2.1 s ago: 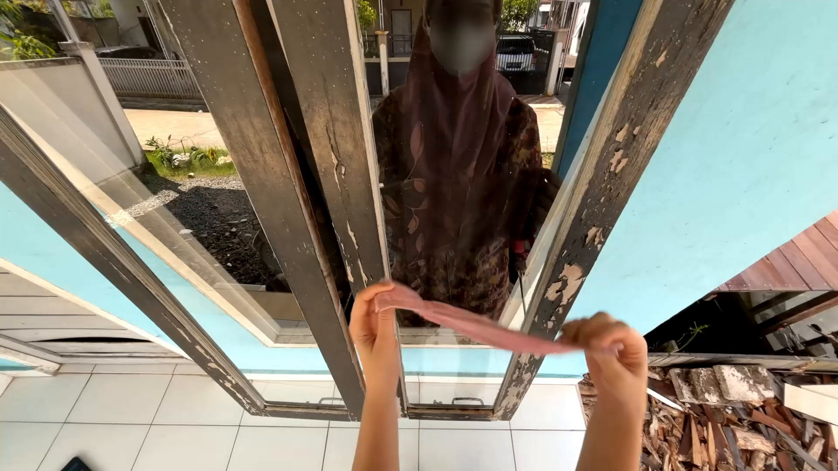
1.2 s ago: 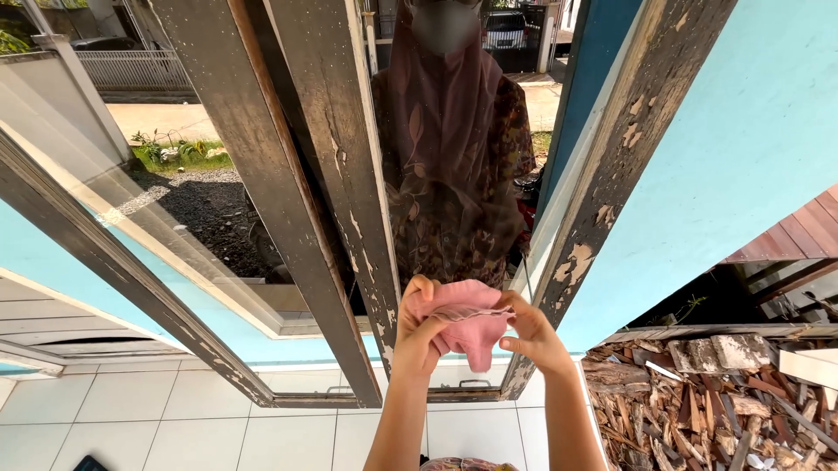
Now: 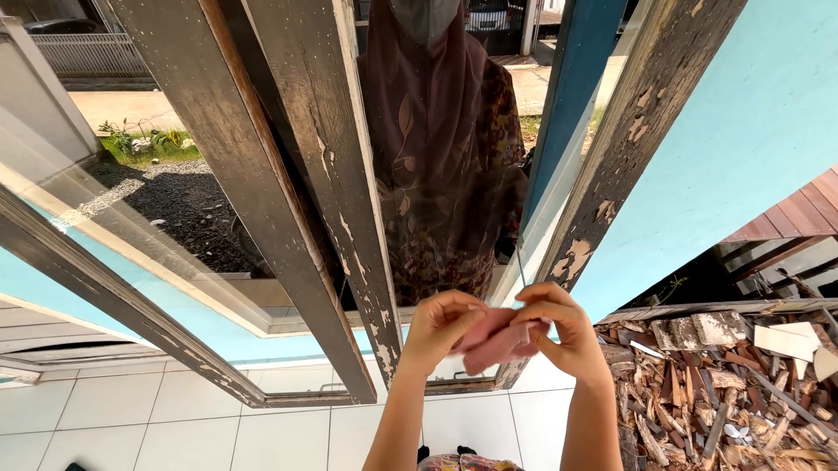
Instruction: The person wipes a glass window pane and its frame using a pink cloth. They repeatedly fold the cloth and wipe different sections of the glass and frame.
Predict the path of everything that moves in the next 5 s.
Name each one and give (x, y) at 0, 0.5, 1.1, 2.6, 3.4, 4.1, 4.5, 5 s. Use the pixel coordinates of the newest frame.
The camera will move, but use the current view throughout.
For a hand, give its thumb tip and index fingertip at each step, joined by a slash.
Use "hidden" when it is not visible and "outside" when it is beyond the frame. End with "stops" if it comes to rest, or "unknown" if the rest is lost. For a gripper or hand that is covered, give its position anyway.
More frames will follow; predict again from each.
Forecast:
pink cloth: (496, 340) (499, 339) (481, 312) (503, 318) (545, 286) (521, 323) (535, 251) (527, 258)
left hand: (485, 312)/(486, 308) (491, 304)/(500, 299) (441, 291)/(451, 285) (500, 288)/(500, 288) (611, 357)/(616, 317) (510, 275)/(532, 280) (506, 242)/(514, 233) (533, 225)/(521, 199)
right hand: (520, 331)/(513, 325) (499, 315)/(501, 318) (512, 332)/(511, 326) (509, 319)/(509, 311) (551, 303)/(540, 281) (543, 294)/(546, 242) (583, 232)/(577, 243) (512, 260)/(537, 222)

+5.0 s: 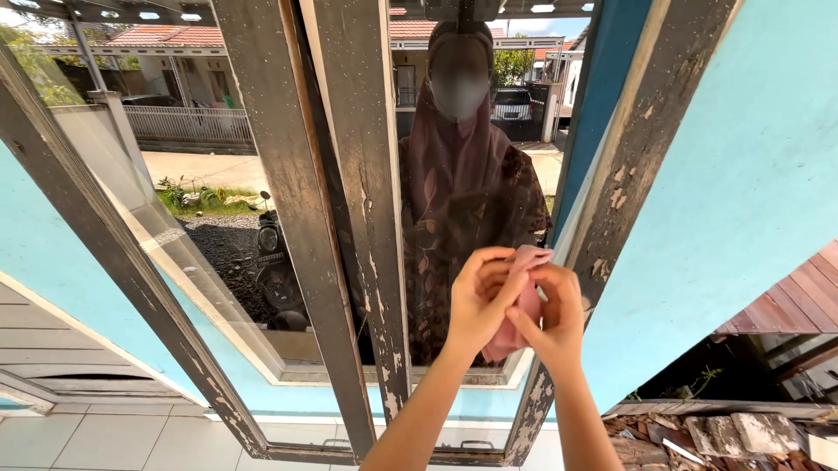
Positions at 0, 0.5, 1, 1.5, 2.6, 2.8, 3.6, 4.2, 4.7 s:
pink cloth: (520, 304) (506, 303) (510, 281) (497, 279) (491, 312) (506, 304) (480, 293) (493, 240) (503, 197)
left hand: (525, 274)/(516, 252) (458, 275)/(477, 282) (451, 258)/(474, 262) (512, 285)/(505, 267) (475, 271)/(475, 272) (483, 276)/(476, 276) (442, 274)/(447, 274) (459, 227)/(459, 228) (497, 226)/(498, 189)
right hand: (506, 305)/(529, 273) (555, 282)/(544, 274) (576, 274)/(572, 267) (553, 278)/(552, 261) (525, 307)/(532, 302) (555, 304)/(553, 298) (523, 280)/(519, 272) (509, 249)/(509, 232) (502, 223)/(512, 186)

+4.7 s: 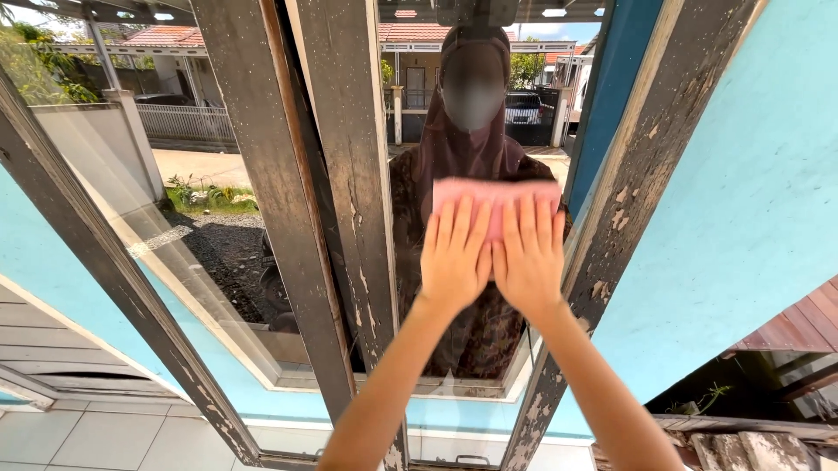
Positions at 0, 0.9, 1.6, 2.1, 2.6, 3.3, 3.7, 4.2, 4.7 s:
pink cloth: (495, 213) (508, 227) (509, 178) (467, 174) (449, 173) (470, 113) (494, 212) (546, 126) (517, 242)
left hand: (488, 242)/(489, 205) (497, 256)/(504, 221) (503, 211)/(505, 169) (463, 197)/(460, 154) (444, 204)/(438, 158) (475, 131)/(462, 72) (493, 239)/(490, 198) (550, 149)/(546, 99) (510, 265)/(519, 229)
right hand: (493, 239)/(505, 202) (501, 256)/(523, 220) (504, 214)/(520, 173) (465, 192)/(474, 151) (448, 201)/(459, 158) (479, 132)/(491, 82) (499, 242)/(507, 207) (552, 147)/(571, 105) (530, 267)/(533, 234)

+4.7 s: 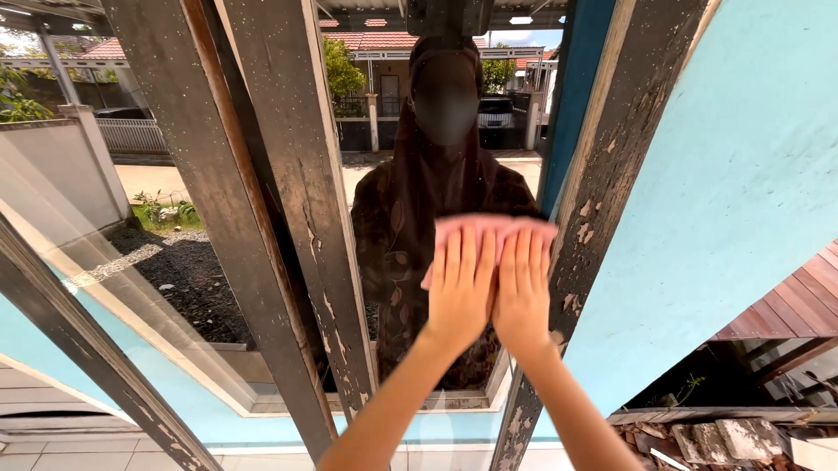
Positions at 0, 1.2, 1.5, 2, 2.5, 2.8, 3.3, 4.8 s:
pink cloth: (492, 247) (447, 256) (429, 155) (412, 207) (408, 181) (428, 116) (460, 267) (507, 132)
left hand: (486, 272)/(494, 233) (446, 283)/(437, 243) (425, 187)/(410, 130) (414, 249)/(403, 202) (414, 212)/(392, 166) (435, 145)/(418, 87) (465, 297)/(458, 257) (503, 161)/(501, 108)
right hand: (507, 273)/(508, 238) (460, 286)/(457, 251) (445, 191)/(440, 142) (435, 240)/(421, 197) (430, 216)/(417, 171) (449, 146)/(443, 90) (477, 294)/(474, 260) (516, 166)/(526, 116)

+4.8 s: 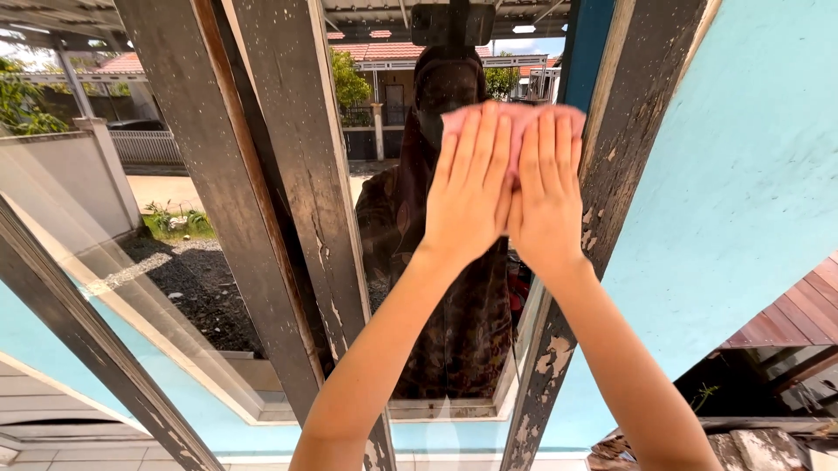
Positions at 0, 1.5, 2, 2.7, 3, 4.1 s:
pink cloth: (513, 141) (436, 228) (407, 169) (409, 267) (398, 244) (525, 133)
left hand: (510, 169)/(508, 118) (440, 262)/(430, 218) (415, 199)/(394, 152) (426, 300)/(396, 266) (441, 276)/(380, 250) (525, 163)/(521, 101)
right hand: (522, 173)/(531, 125) (453, 265)/(442, 223) (425, 208)/(411, 163) (426, 291)/(408, 267) (429, 248)/(374, 235) (547, 163)/(548, 113)

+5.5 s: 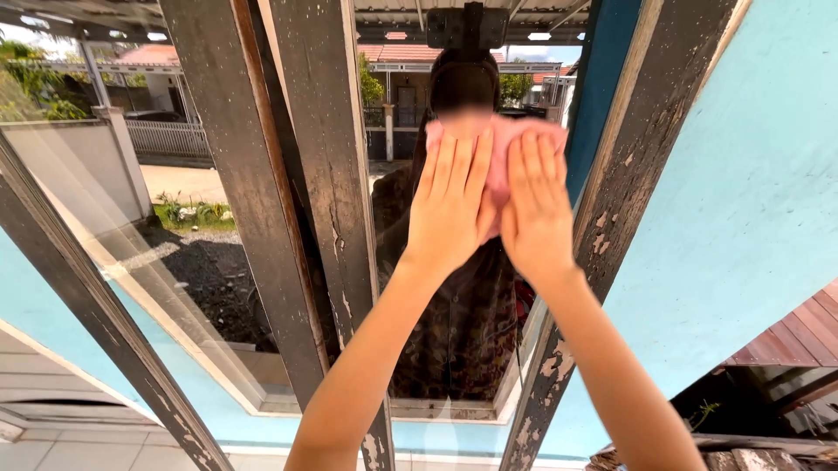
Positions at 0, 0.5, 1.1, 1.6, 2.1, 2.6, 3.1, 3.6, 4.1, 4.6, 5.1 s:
pink cloth: (498, 164) (457, 264) (458, 125) (426, 254) (429, 112) (436, 259) (467, 152) (484, 208) (503, 222) (535, 143) (500, 277)
left hand: (488, 185)/(489, 129) (462, 286)/(448, 248) (453, 156)/(447, 102) (431, 285)/(416, 246) (430, 147)/(413, 87) (439, 290)/(429, 249) (473, 173)/(458, 120) (487, 234)/(481, 193) (505, 242)/(502, 202) (528, 166)/(535, 117) (497, 299)/(499, 264)
right hand: (516, 190)/(514, 146) (473, 293)/(465, 260) (478, 159)/(472, 111) (445, 283)/(431, 253) (448, 143)/(440, 95) (453, 292)/(441, 260) (491, 180)/(480, 135) (504, 235)/(498, 199) (525, 241)/(514, 207) (557, 167)/(555, 126) (515, 302)/(510, 272)

